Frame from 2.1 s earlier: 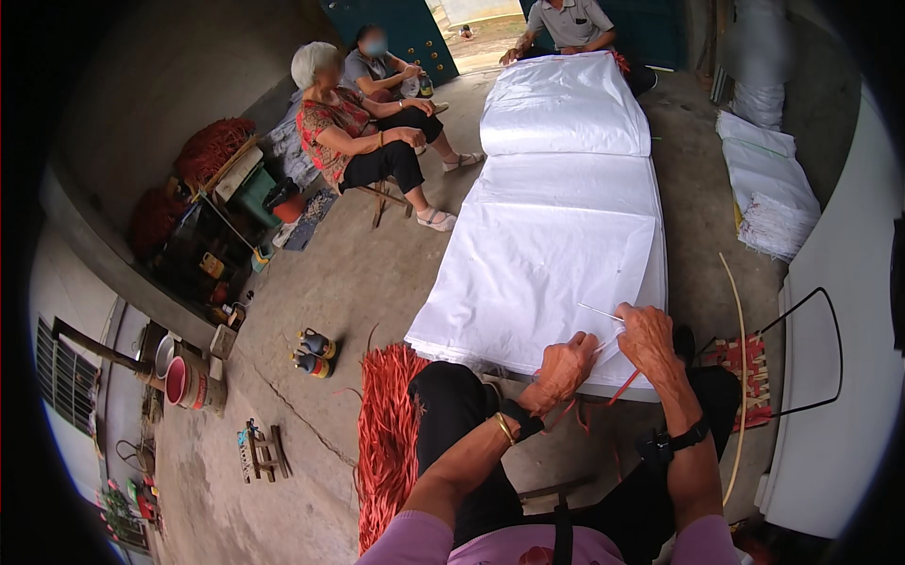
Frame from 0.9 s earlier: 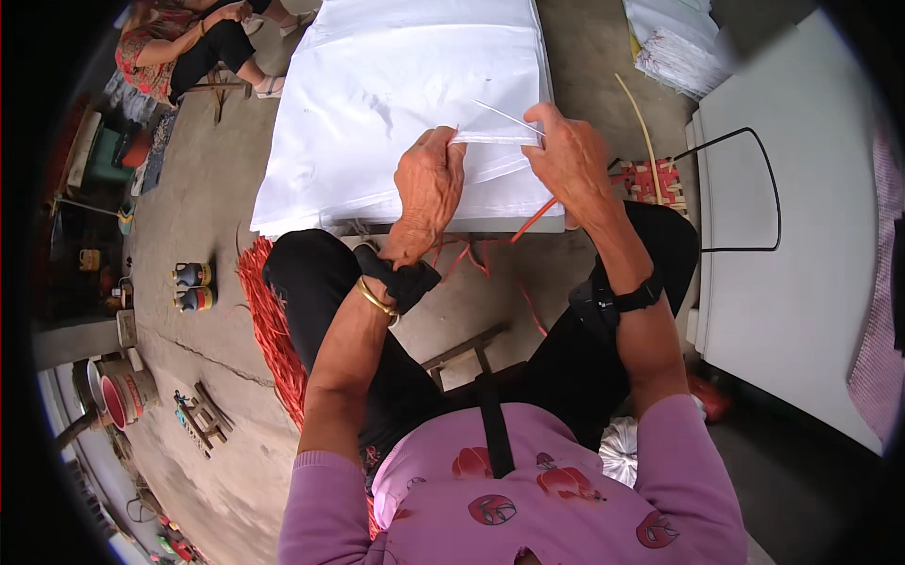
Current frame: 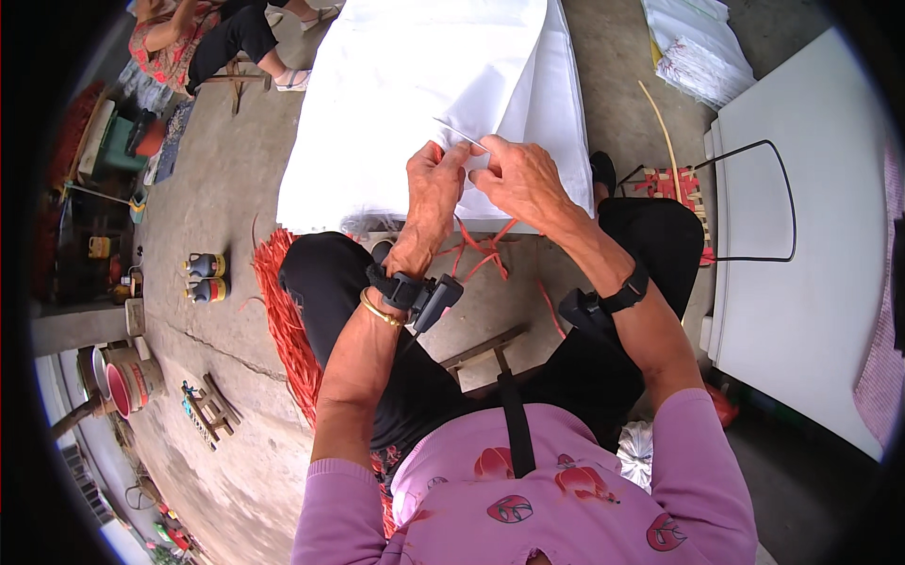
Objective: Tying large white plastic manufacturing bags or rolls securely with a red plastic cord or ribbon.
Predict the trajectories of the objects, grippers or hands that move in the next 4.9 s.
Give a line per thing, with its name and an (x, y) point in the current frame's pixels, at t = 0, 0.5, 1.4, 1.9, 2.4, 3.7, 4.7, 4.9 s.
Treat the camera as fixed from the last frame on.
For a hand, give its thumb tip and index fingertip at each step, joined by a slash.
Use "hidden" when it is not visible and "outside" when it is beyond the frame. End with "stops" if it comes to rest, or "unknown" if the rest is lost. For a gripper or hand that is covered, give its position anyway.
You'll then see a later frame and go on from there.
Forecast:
long metal needle: (461, 134) (481, 137) (482, 122) (506, 147) (444, 118) hidden hidden hidden
white woven plastic bag: (421, 96) (422, 95) (427, 98) (421, 98) (405, 96) (392, 95) stops
red plastic cord: (502, 233) (530, 223) (523, 207) (536, 222) (491, 214) (482, 217) (452, 206) (446, 209)
red plastic cord: (465, 237) (462, 236) (458, 246) (455, 252) (445, 260) (430, 258) hidden hidden
left hand: (465, 140)/(471, 149) (448, 141)/(451, 155) (505, 169)/(497, 133) (421, 157)/(424, 147) (429, 159)/(419, 133) (397, 148)/(397, 133) (411, 142)/(412, 137) (411, 147)/(410, 141)
right hand: (482, 164)/(489, 156) (505, 144)/(534, 156) (506, 108)/(519, 148) (498, 148)/(537, 163) (470, 119)/(492, 151) (448, 128)/(489, 161) (418, 114)/(451, 152) (418, 119)/(439, 151)

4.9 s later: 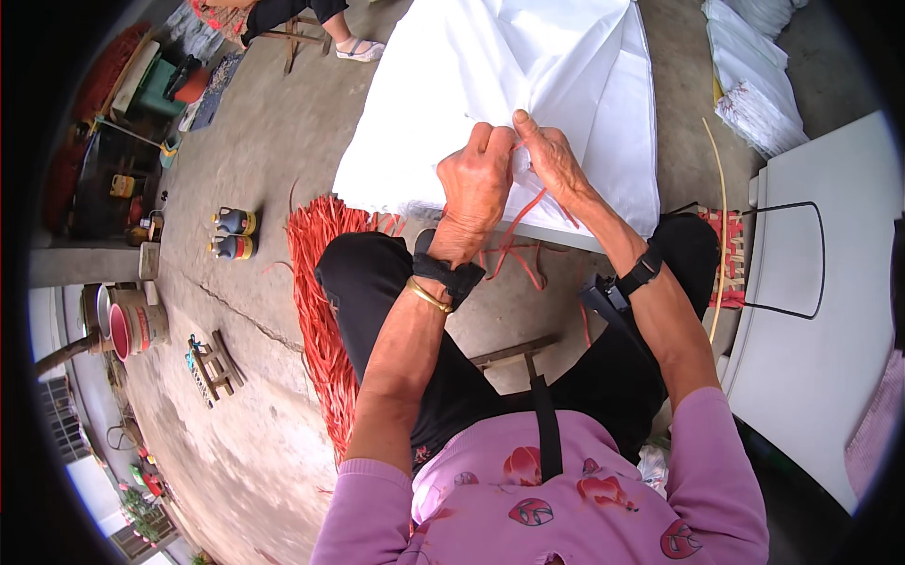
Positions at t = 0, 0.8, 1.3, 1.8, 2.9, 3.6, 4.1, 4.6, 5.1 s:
long metal needle: hidden (488, 103) (509, 96) (480, 121) (488, 102) (491, 147) (492, 122) hidden hidden
red plastic cord: (523, 213) (527, 195) (540, 208) (563, 216) (543, 203) (556, 227) (548, 215) (561, 214) (573, 217)
red plastic cord: hidden hidden hidden hidden (477, 148) (498, 255) (495, 157) (496, 228) (499, 260)
left hand: (501, 145)/(503, 140) (509, 152)/(517, 133) (502, 143)/(498, 133) (504, 139)/(506, 133) (498, 152)/(482, 126) (457, 150)/(460, 131) (515, 163)/(497, 142) (494, 154)/(492, 153) (520, 120)/(515, 110)
right hand: (512, 119)/(523, 154) (523, 102)/(529, 150) (531, 103)/(545, 136) (510, 111)/(539, 143) (507, 107)/(546, 137) (507, 142)/(546, 148) (512, 126)/(550, 144) (536, 121)/(577, 134) (554, 119)/(575, 126)

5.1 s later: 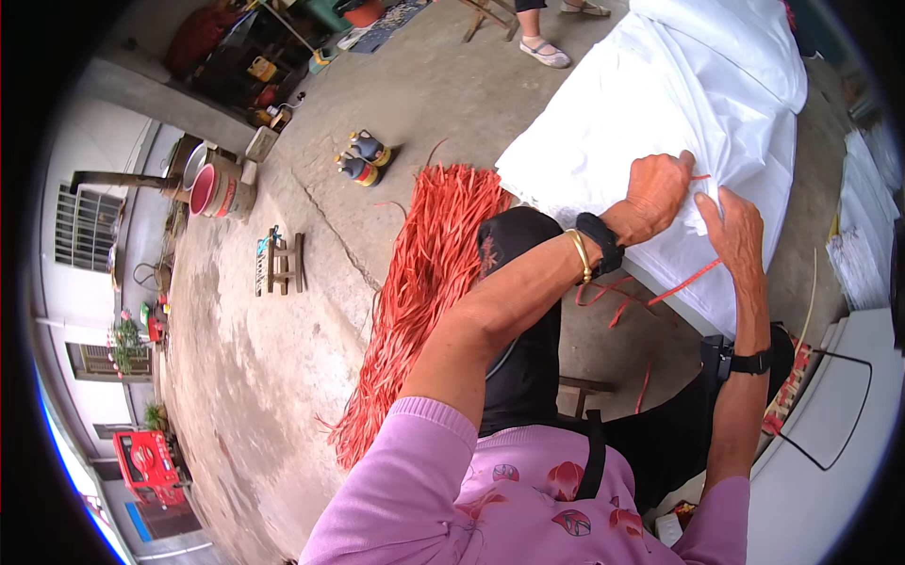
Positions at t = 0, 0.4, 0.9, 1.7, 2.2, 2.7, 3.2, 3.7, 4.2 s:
long metal needle: hidden hidden hidden hidden (682, 178) (704, 225) (727, 286) hidden hidden
white woven plastic bag: (658, 127) (633, 126) (633, 122) (627, 119) (616, 101) (623, 108) (629, 107) (686, 110) (670, 87)
red plastic cord: (684, 282) (676, 275) (722, 232) (720, 176) (671, 149) (691, 177) (711, 188) (712, 268) (655, 241)
red plastic cord: (608, 292) (606, 305) hidden hidden hidden hidden hidden (609, 223) (558, 224)
thin bamboo stick: (809, 308) (809, 308) (809, 308) (809, 308) (809, 308) (809, 308) (809, 308) (809, 308) (795, 335)
left hand: (674, 180)/(673, 170) (707, 188)/(702, 184) (696, 146)/(700, 144) (689, 141)/(684, 155) (639, 99)/(644, 105) (687, 157)/(687, 166) (671, 124)/(669, 129) (610, 107)/(612, 107) (563, 83)/(558, 87)
right hand: (703, 192)/(715, 205) (719, 168)/(723, 169) (761, 181)/(751, 179) (714, 190)/(708, 201) (693, 195)/(683, 197) (733, 176)/(723, 171) (732, 222)/(724, 234) (743, 476)/(735, 476) (736, 427)/(747, 431)

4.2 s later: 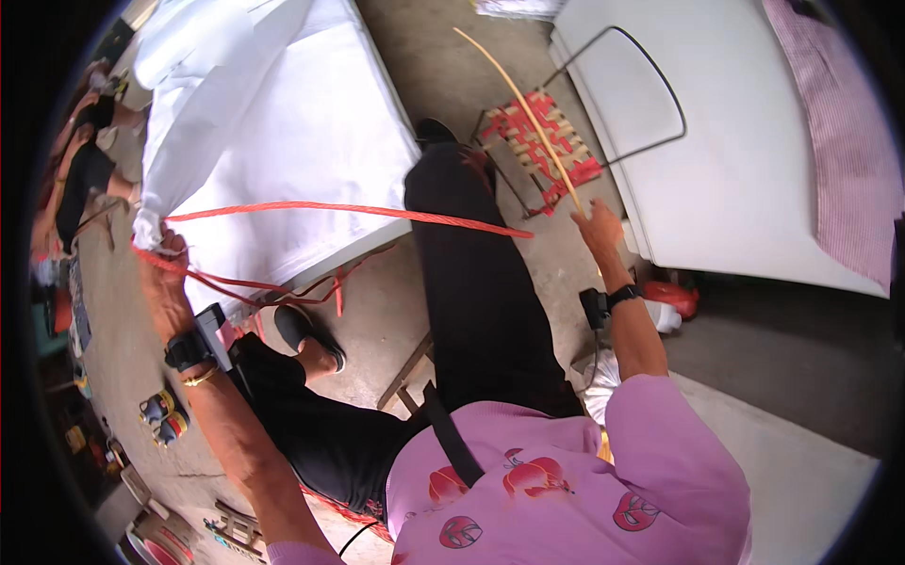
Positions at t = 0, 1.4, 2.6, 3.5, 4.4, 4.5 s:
long metal needle: hidden hidden (290, 250) (256, 162) (342, 167) (320, 157)
white woven plastic bag: (212, 106) outside stops
red plastic cord: (262, 299) (255, 271) (239, 222) (267, 271) (291, 265) (287, 265)
thin bamboo stick: (527, 110) (342, 28) (489, 80) stops
left hand: (153, 217)/(154, 226) (188, 181)/(199, 175) (187, 183)/(233, 167) (242, 189)/(266, 196) (254, 205)/(275, 227) (238, 205)/(261, 220)
right hand: (581, 215)/(596, 205) (518, 102)/(517, 94) (248, 236)/(263, 267) (269, 162)/(287, 172) (275, 200)/(288, 195) (265, 205)/(272, 195)

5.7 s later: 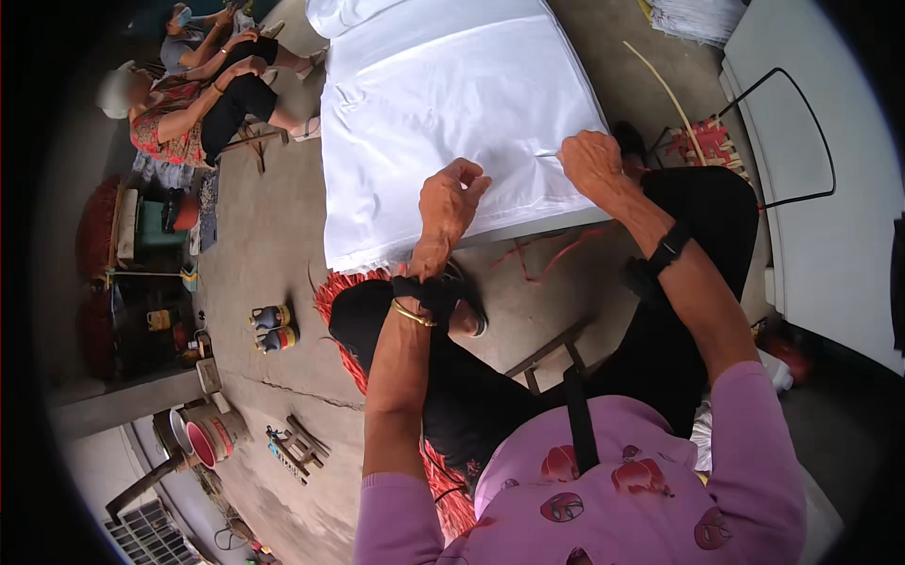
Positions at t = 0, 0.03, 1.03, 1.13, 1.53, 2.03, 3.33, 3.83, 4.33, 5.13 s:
long metal needle: (549, 154) (556, 153) (557, 159) (557, 147) (572, 114) (516, 113) (508, 153) (488, 152) stops
white woven plastic bag: (452, 130) (462, 127) (468, 132) (466, 130) (467, 137) (446, 108) (430, 135) (434, 130) (446, 120) (436, 124)
red plastic cord: (563, 251) (572, 247) (584, 252) (589, 241) (588, 240) (579, 239) (557, 244) (553, 246) (559, 244) (528, 238)
left hand: (484, 180)/(475, 176) (491, 181)/(483, 175) (532, 182)/(532, 181) (523, 170)/(522, 170) (520, 159)/(511, 152) (490, 141)/(491, 142) (479, 170)/(479, 144) (500, 170)/(505, 141) (454, 184)/(456, 167) (441, 185)/(431, 164)
right hand: (575, 158)/(582, 161) (574, 156)/(583, 160) (571, 155)/(588, 158) (572, 146)/(591, 151) (591, 136)/(599, 132) (550, 144)/(553, 122) (518, 149)/(549, 164) (513, 140)/(550, 164) (533, 149)/(566, 158) (508, 143)/(546, 162)

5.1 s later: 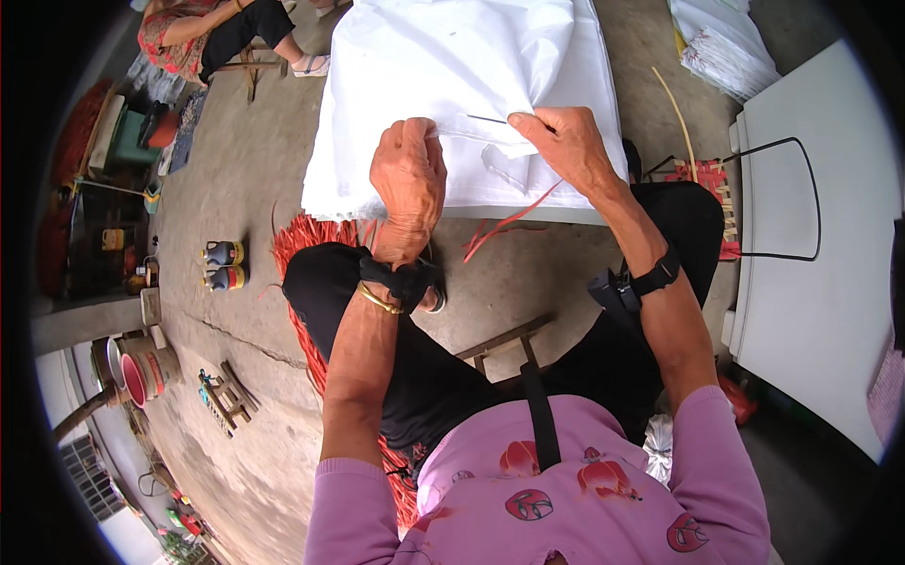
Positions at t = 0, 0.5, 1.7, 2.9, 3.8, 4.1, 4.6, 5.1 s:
long metal needle: (491, 120) (455, 97) (442, 127) (418, 101) hidden hidden (463, 113) hidden
white woven plastic bag: (438, 85) (431, 79) (426, 78) (433, 76) (433, 81) (430, 77) (434, 77) (414, 72)
red plastic cord: (512, 219) (503, 205) (512, 211) (498, 194) (510, 212) (511, 204) (526, 200) (532, 217)
left hand: (432, 145)/(429, 121) (464, 149)/(460, 116) (388, 143)/(390, 132) (431, 123)/(419, 110) (427, 139)/(429, 112) (445, 133)/(428, 106) (447, 141)/(446, 137) (482, 108)/(473, 99)
right hand: (515, 118)/(548, 147) (481, 96)/(501, 136) (463, 119)/(502, 126) (442, 103)/(485, 132) (450, 131)/(493, 143) (454, 115)/(496, 132) (493, 105)/(527, 117) (506, 103)/(524, 106)

